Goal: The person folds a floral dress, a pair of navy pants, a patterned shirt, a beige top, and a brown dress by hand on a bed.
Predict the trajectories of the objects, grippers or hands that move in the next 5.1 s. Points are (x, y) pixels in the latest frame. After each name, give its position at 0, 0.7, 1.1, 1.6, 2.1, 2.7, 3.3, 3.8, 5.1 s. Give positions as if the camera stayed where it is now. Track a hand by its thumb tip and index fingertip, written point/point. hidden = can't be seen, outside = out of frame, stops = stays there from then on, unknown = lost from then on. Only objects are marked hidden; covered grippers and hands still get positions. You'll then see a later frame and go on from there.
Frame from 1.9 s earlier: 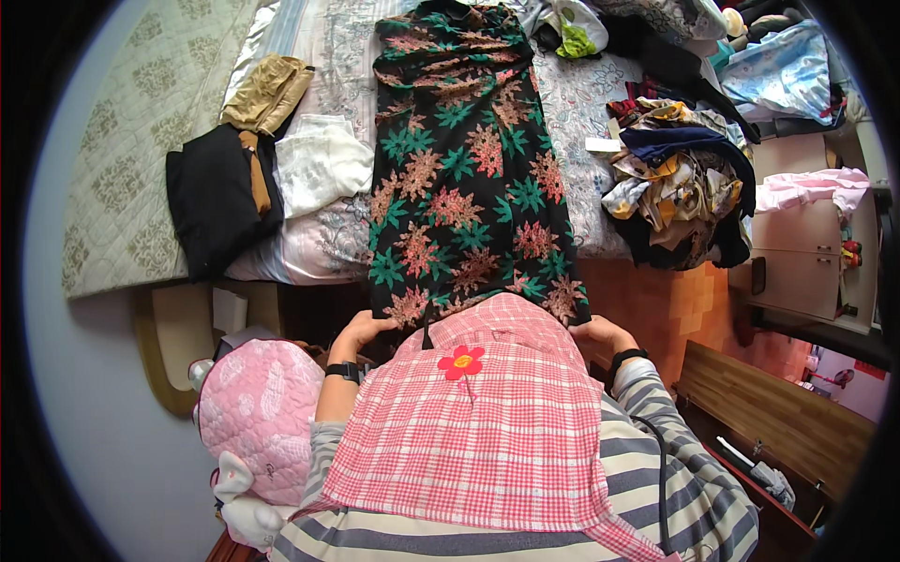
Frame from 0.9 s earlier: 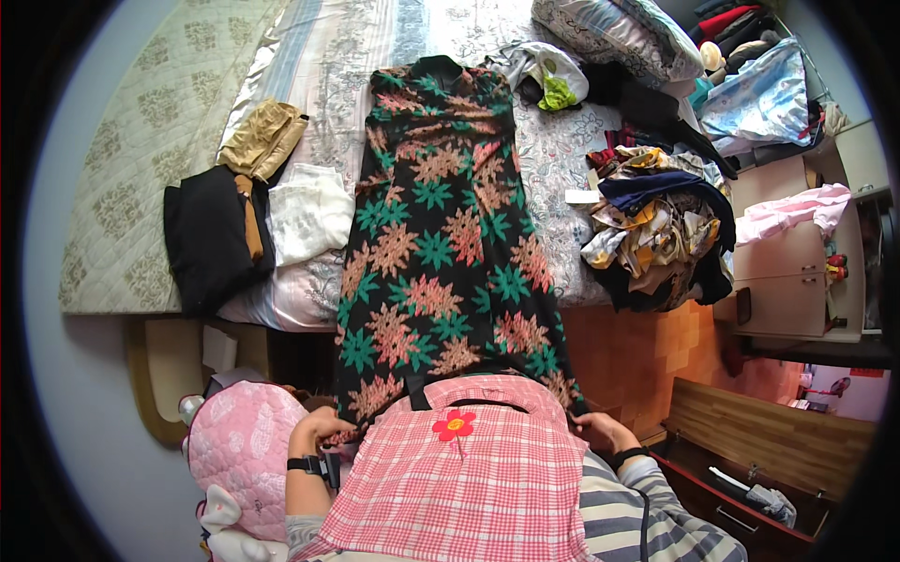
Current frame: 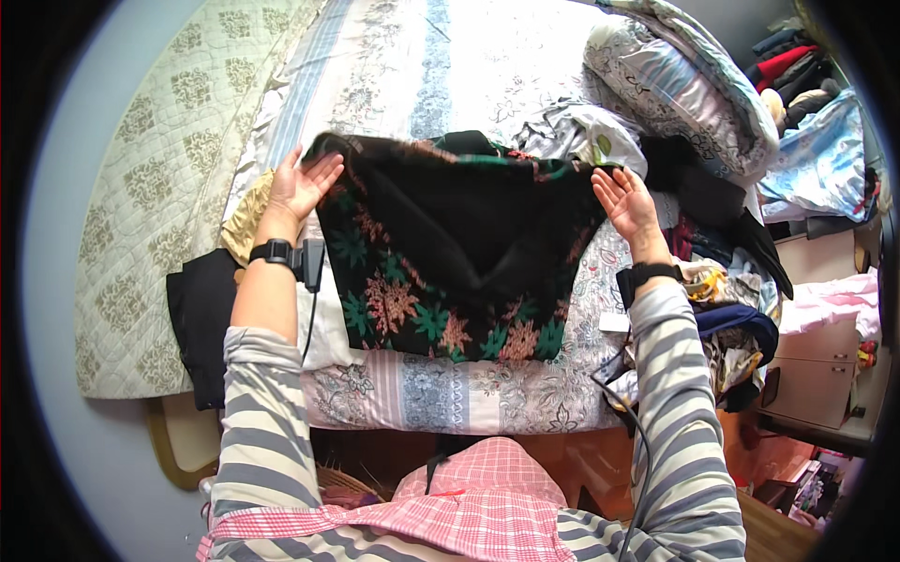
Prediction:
black floral dress: (454, 253) (463, 239) (465, 235) (464, 231) (463, 234) (460, 243) (457, 341) (456, 292) (468, 328)
left hand: (303, 146)/(327, 150) (382, 289)/(368, 278) (408, 239)/(410, 243) (411, 241)/(407, 247) (373, 171)/(361, 166) (380, 297)/(380, 301) (359, 405)/(360, 395) (331, 253)/(345, 258) (380, 347)/(382, 350)
right hand: (628, 170)/(613, 172) (528, 291)/(533, 298) (532, 224)/(537, 245) (541, 201)/(541, 213) (568, 179)/(575, 172) (535, 325)/(547, 324) (556, 434)/(554, 426) (599, 265)/(579, 277) (571, 341)/(570, 336)

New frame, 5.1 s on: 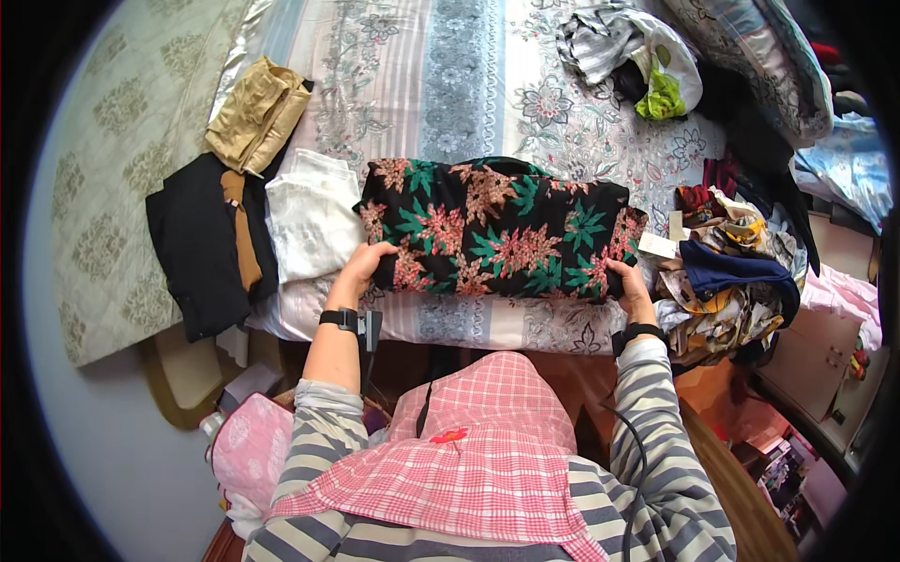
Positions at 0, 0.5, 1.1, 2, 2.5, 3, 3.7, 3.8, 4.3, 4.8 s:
black floral dress: (501, 230) (434, 226) (432, 230) (163, 268) (201, 227) (178, 252) stops
navy pants with SPORT waistband: (734, 271) (734, 271) (734, 271) (734, 271) (734, 271) (734, 271) (773, 272) (782, 285) (575, 301) (605, 336)
left hand: (394, 248)/(396, 251) (352, 241)/(390, 234) (398, 259)/(406, 261) (158, 288)/(141, 290) (208, 241)/(195, 226) (220, 269)/(201, 256) (433, 375)/(426, 358) (464, 371)/(459, 359) (575, 284)/(590, 272) (556, 419)/(549, 406)
right hand: (608, 259)/(606, 253) (401, 295)/(413, 256) (482, 252)/(483, 243) (447, 291)/(469, 262) (540, 402)/(541, 400) (573, 366)/(578, 356) (763, 245)/(752, 246) (762, 256)/(749, 246) (612, 383)/(600, 357) (678, 247)/(632, 248)

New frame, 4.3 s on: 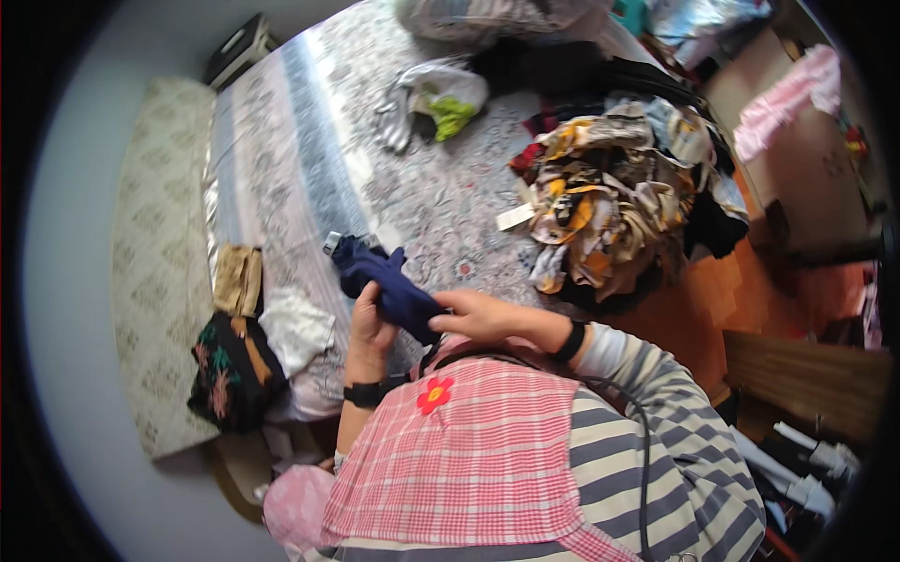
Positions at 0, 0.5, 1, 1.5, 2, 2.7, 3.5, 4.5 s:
navy pants with SPORT waistband: (391, 288) (442, 299) (422, 235) (413, 303) (410, 313) (423, 307) (458, 298) hidden
left hand: (375, 277)/(395, 266) (408, 369)/(402, 362) (372, 321)/(348, 277) (358, 312)/(354, 274) (339, 330)/(347, 327) (335, 322)/(340, 324) (379, 347)/(381, 338) unknown
right hand: (430, 324)/(428, 314) (456, 208)/(419, 234) (421, 252)/(405, 241) (422, 297)/(406, 282) (453, 293)/(425, 292) (495, 299)/(492, 301) (538, 251)/(530, 259) unknown

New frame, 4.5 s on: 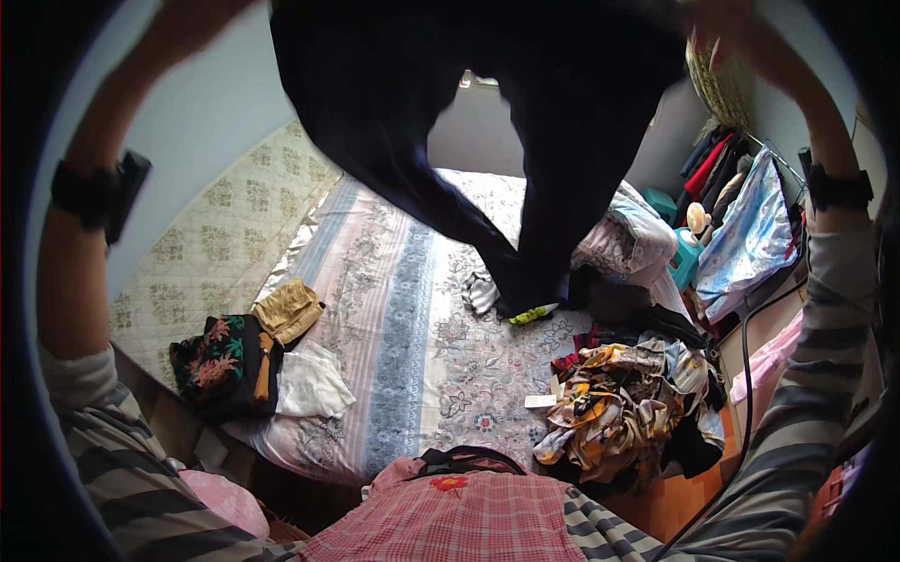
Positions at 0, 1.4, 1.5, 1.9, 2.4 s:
navy pants with SPORT waistband: (478, 63) (477, 218) (476, 222) (480, 271) (469, 292)
left hand: (293, 24)/(287, 26) (441, 44)/(446, 55) (477, 52)/(477, 59) (504, 73)/(504, 41) (519, 41)/(513, 26)
right hand: (690, 27)/(671, 21) (587, 95)/(562, 79) (568, 87)/(541, 78) (535, 79)/(513, 64) (520, 53)/(503, 53)

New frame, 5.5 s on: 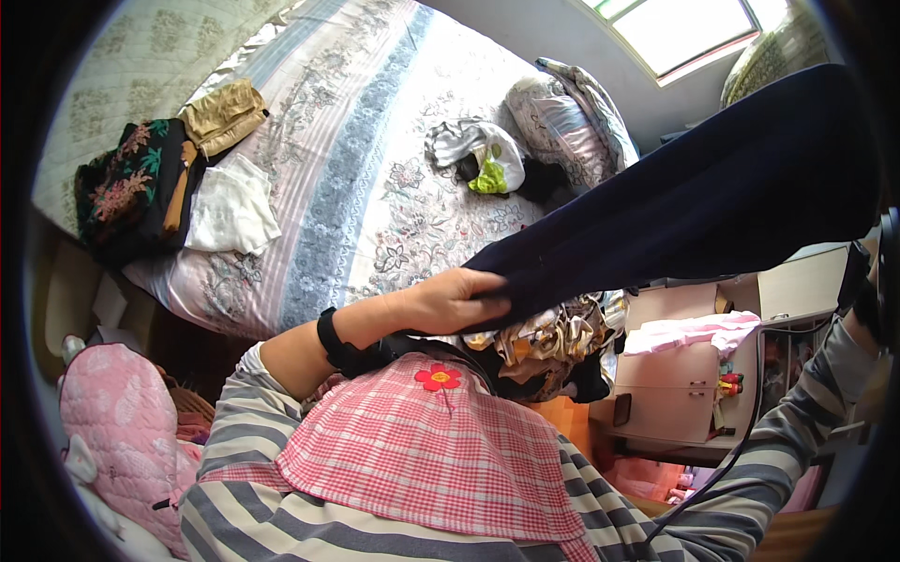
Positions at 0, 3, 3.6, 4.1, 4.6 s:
navy pants with SPORT waistband: (682, 204) (655, 327) (669, 299) (585, 274) (586, 228)
left hand: (510, 308)/(508, 309) (441, 343)/(443, 332) (425, 327)/(425, 321) (618, 235)/(634, 149) (634, 113)/(639, 95)

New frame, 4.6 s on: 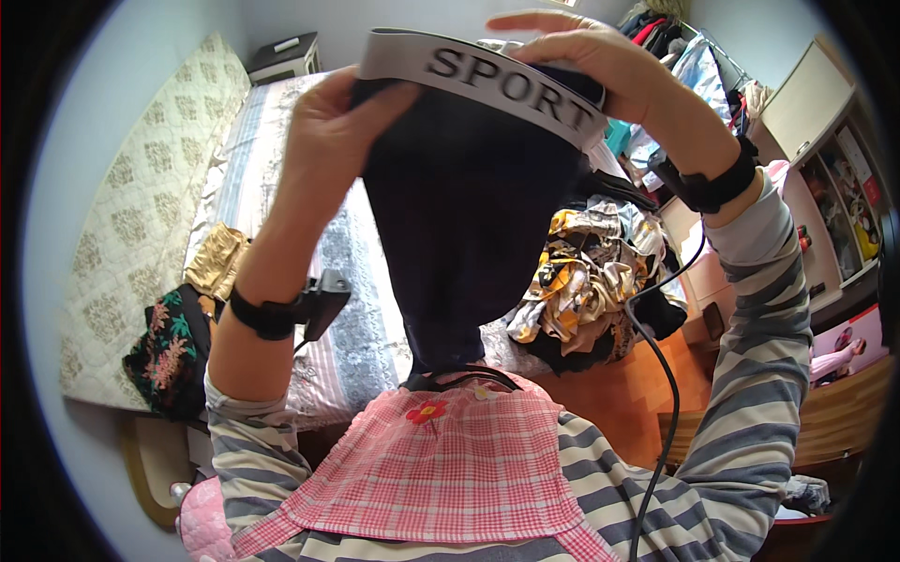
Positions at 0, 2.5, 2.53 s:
navy pants with SPORT waistband: (464, 211) (473, 154) (473, 158)
left hand: (411, 91)/(413, 68) outside outside
right hand: (518, 46)/(499, 43) outside outside

